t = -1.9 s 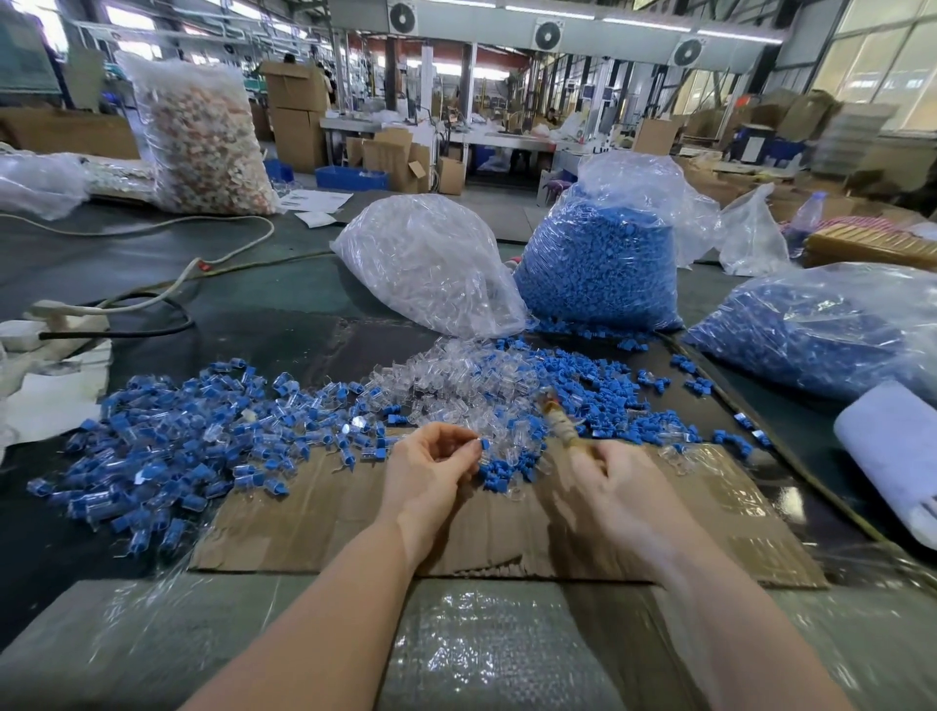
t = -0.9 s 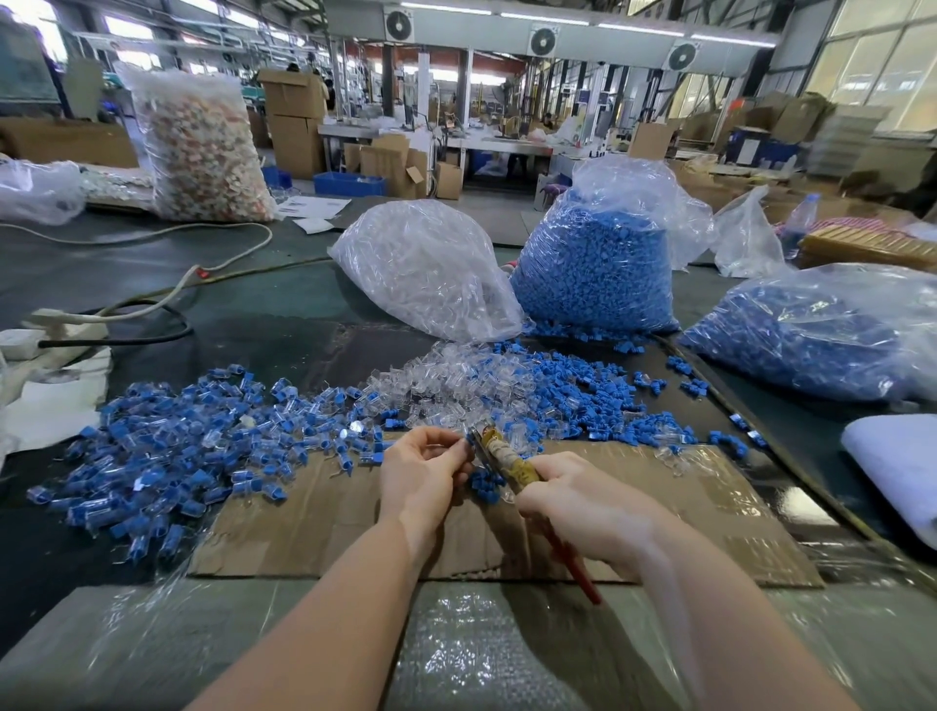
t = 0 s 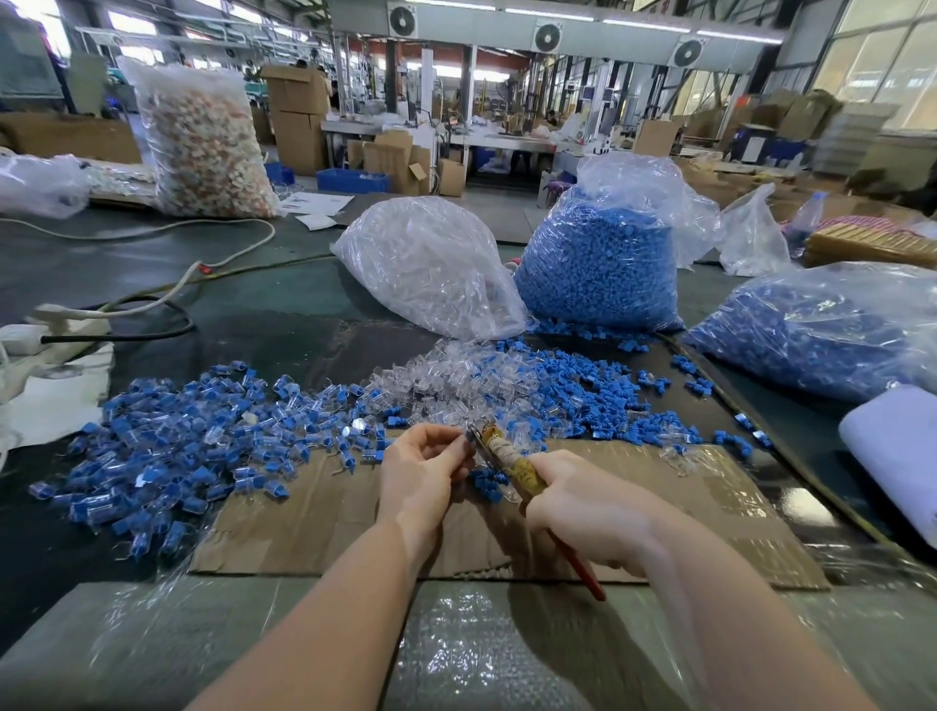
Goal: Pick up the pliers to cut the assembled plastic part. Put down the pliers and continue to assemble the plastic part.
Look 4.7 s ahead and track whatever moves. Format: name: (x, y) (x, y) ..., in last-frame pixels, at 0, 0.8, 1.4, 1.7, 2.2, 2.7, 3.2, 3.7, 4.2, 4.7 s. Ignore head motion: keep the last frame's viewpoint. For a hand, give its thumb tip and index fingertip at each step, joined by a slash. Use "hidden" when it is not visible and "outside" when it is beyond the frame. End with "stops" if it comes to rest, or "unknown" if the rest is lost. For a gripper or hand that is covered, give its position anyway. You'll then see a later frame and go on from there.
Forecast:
pliers with red and yellow handles: (526, 479) (520, 480) (513, 481) (515, 480) (595, 475) (613, 485) stops
left hand: (464, 439)/(466, 435) (458, 439)/(460, 433) (454, 440)/(458, 435) (453, 441)/(456, 436) (442, 435)/(452, 422) (341, 411)/(337, 398) (420, 451)/(415, 432) (422, 461)/(420, 431) (506, 484)/(505, 468) (482, 466)/(485, 464)
right hand: (534, 505)/(527, 502) (527, 506)/(516, 504) (524, 498)/(511, 500) (512, 512)/(499, 500) (560, 470)/(599, 443) (493, 468)/(496, 459) (493, 469)/(497, 472) (502, 472)/(504, 481) (516, 475)/(511, 473) (509, 469)/(512, 472)

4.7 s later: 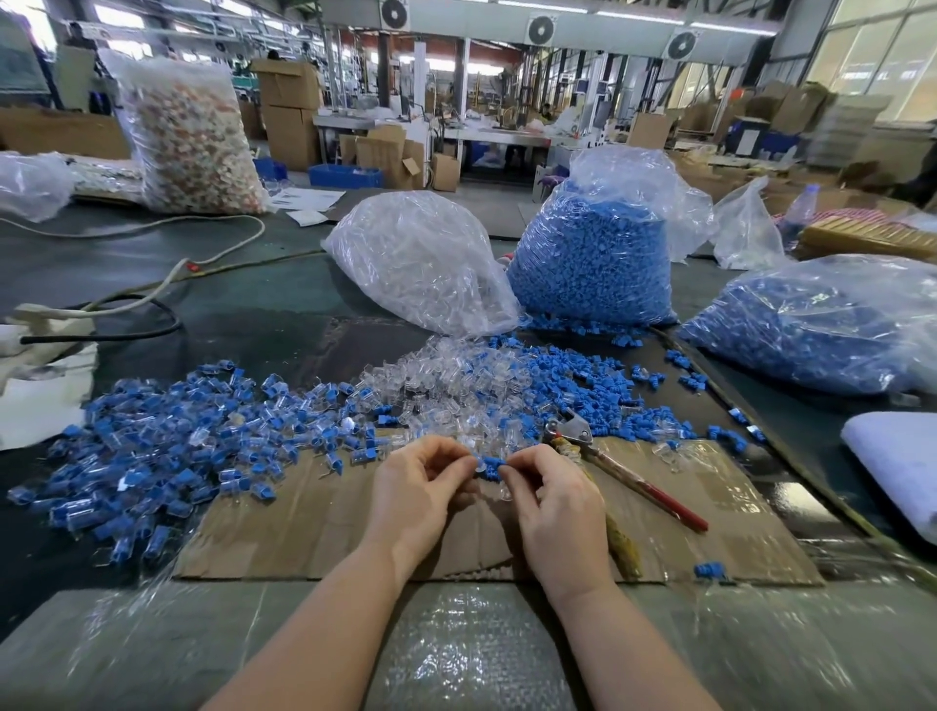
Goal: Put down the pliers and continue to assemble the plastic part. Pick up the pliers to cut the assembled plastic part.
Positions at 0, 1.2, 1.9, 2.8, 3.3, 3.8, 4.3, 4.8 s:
pliers with red and yellow handles: (606, 484) (606, 484) (606, 484) (585, 469) (505, 470) (505, 478) stops
small blue and clear plastic part: (488, 465) (488, 466) (492, 468) (469, 449) (461, 433) (454, 435) stops
left hand: (473, 465)/(476, 464) (477, 468)/(483, 462) (482, 470)/(485, 460) (465, 455)/(467, 449) (455, 437)/(456, 437) (445, 438)/(445, 435) stops
right hand: (501, 469)/(504, 472) (487, 475)/(479, 459) (488, 476)/(482, 462) (576, 465)/(615, 451) (498, 448)/(518, 493) (511, 503)/(510, 497) (509, 495)/(509, 501) (512, 504)/(510, 502)

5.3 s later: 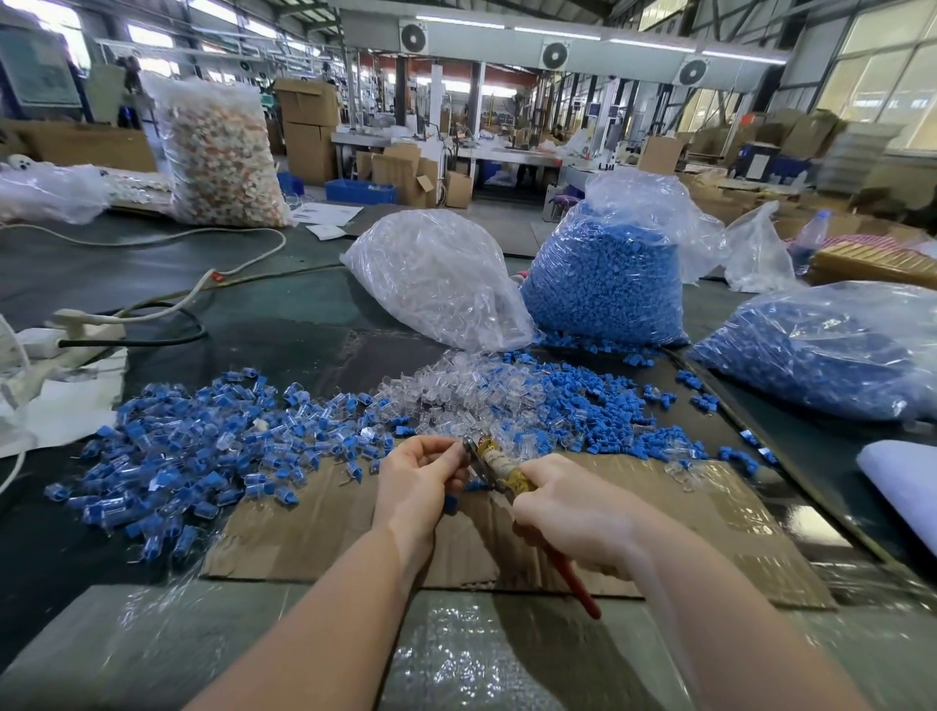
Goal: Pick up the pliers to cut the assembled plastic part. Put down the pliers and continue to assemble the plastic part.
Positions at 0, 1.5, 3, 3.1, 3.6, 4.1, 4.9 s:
pliers with red and yellow handles: (520, 488) (598, 474) (624, 488) stops
left hand: (458, 447)/(458, 445) (405, 442)/(414, 426) (506, 488)/(511, 479) (506, 487)/(509, 483) (503, 484)/(505, 487) (495, 488)/(494, 478) (497, 479)/(501, 470)
right hand: (521, 500)/(522, 503) (573, 467)/(597, 426) (530, 483)/(512, 464) (535, 485)/(525, 469) (518, 477)/(526, 473) (524, 488)/(519, 487) (510, 480)/(519, 495)

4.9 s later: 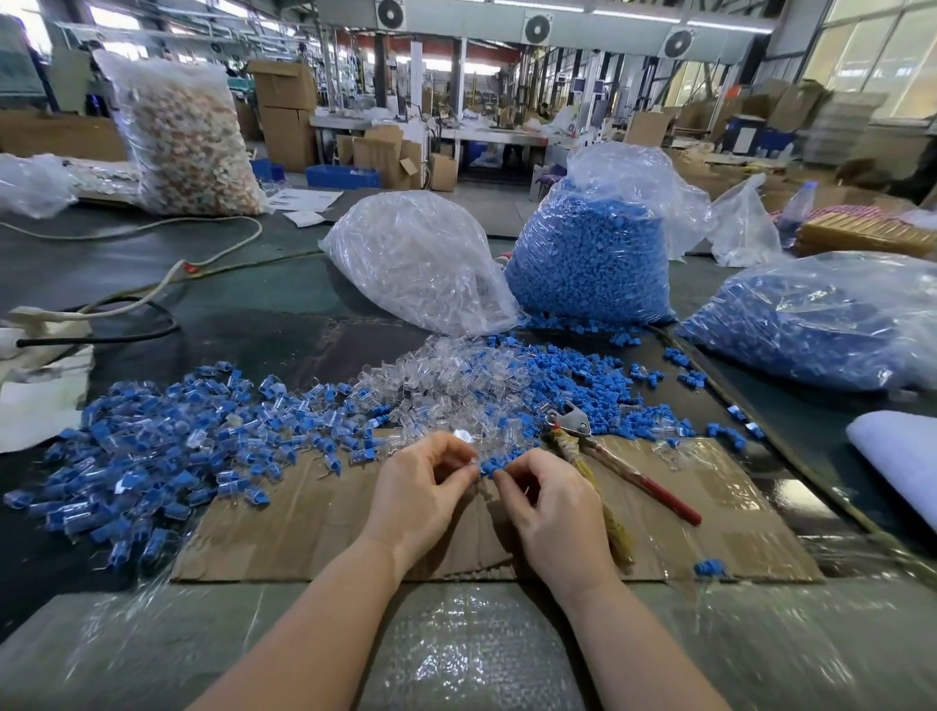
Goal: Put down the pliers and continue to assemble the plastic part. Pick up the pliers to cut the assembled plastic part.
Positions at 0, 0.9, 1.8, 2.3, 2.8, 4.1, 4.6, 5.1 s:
pliers with red and yellow handles: (605, 476) (605, 476) (605, 476) (605, 476) (588, 468) (493, 479) (488, 479) (490, 471)
small blue and clear plastic part: (488, 468) (489, 471) (490, 475) (485, 475) (469, 453) (442, 432) stops
left hand: (479, 469)/(482, 460) (478, 473)/(484, 462) (481, 480)/(488, 466) (482, 477)/(487, 466) (470, 462)/(472, 452) (434, 434)/(435, 429) stops
right hand: (492, 470)/(501, 484) (479, 482)/(476, 456) (475, 484)/(478, 468) (477, 484)/(478, 467) (566, 468)/(624, 437) (501, 502)/(506, 495) (497, 496)/(500, 495) (495, 511)/(472, 479)

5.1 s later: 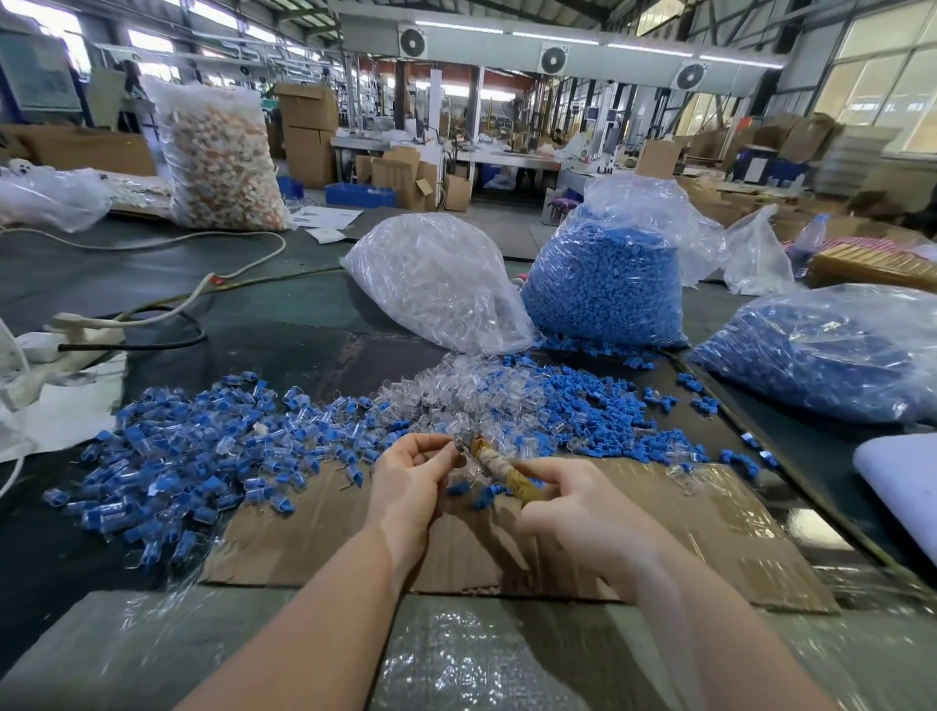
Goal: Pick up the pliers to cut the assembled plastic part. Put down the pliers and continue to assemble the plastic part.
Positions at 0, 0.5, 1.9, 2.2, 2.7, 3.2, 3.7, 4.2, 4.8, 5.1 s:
pliers with red and yellow handles: (518, 484) (612, 488) (625, 502) (625, 502) (625, 502) (625, 502) (625, 502) (625, 502) (602, 477) (604, 481)
small blue and clear plastic part: (458, 443) (387, 410) hidden hidden hidden hidden hidden hidden hidden hidden
small blue and clear plastic part: hidden hidden (486, 457) (463, 459) (489, 466) (499, 480) (502, 480) (501, 482) (482, 467) (480, 463)
left hand: (452, 448)/(454, 442) (379, 408)/(386, 399) (488, 473)/(490, 447) (469, 468)/(461, 442) (488, 473)/(490, 461) (490, 480)/(491, 474) (487, 477)/(493, 472) (492, 480)/(496, 476) (483, 473)/(482, 470) (476, 469)/(475, 465)
right hand: (517, 525)/(495, 492) (592, 488)/(621, 453) (491, 462)/(481, 444) (479, 480)/(467, 473) (530, 476)/(517, 460) (506, 482)/(515, 496) (497, 490)/(501, 479) (497, 494)/(493, 468) (583, 472)/(629, 442) (600, 479)/(625, 471)

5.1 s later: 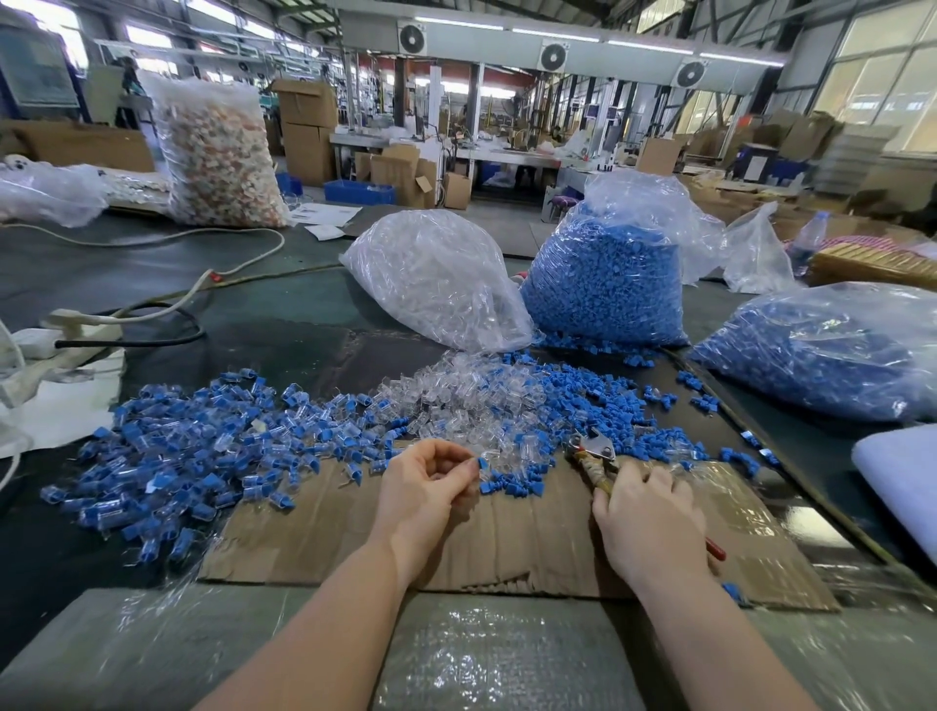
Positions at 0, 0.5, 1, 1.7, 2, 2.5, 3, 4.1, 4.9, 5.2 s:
pliers with red and yellow handles: (603, 478) (514, 488) (518, 492) (517, 495) (518, 496) (578, 475) (608, 485) (631, 505) stops
left hand: (475, 466)/(474, 462) (463, 455)/(463, 452) (459, 450)/(460, 449) (457, 457)/(459, 453) (459, 456)/(458, 455) (456, 457)/(460, 453) (331, 424)/(333, 412) (439, 462)/(436, 447) (446, 466)/(441, 453) (442, 451)/(453, 415)
right hand: (599, 476)/(624, 469) (510, 496)/(540, 523) (524, 530)/(530, 525) (523, 523)/(533, 520) (525, 523)/(531, 528) (568, 495)/(577, 454) (586, 483)/(622, 449) (474, 494)/(463, 490) (516, 494)/(503, 492) (520, 492)/(509, 485)

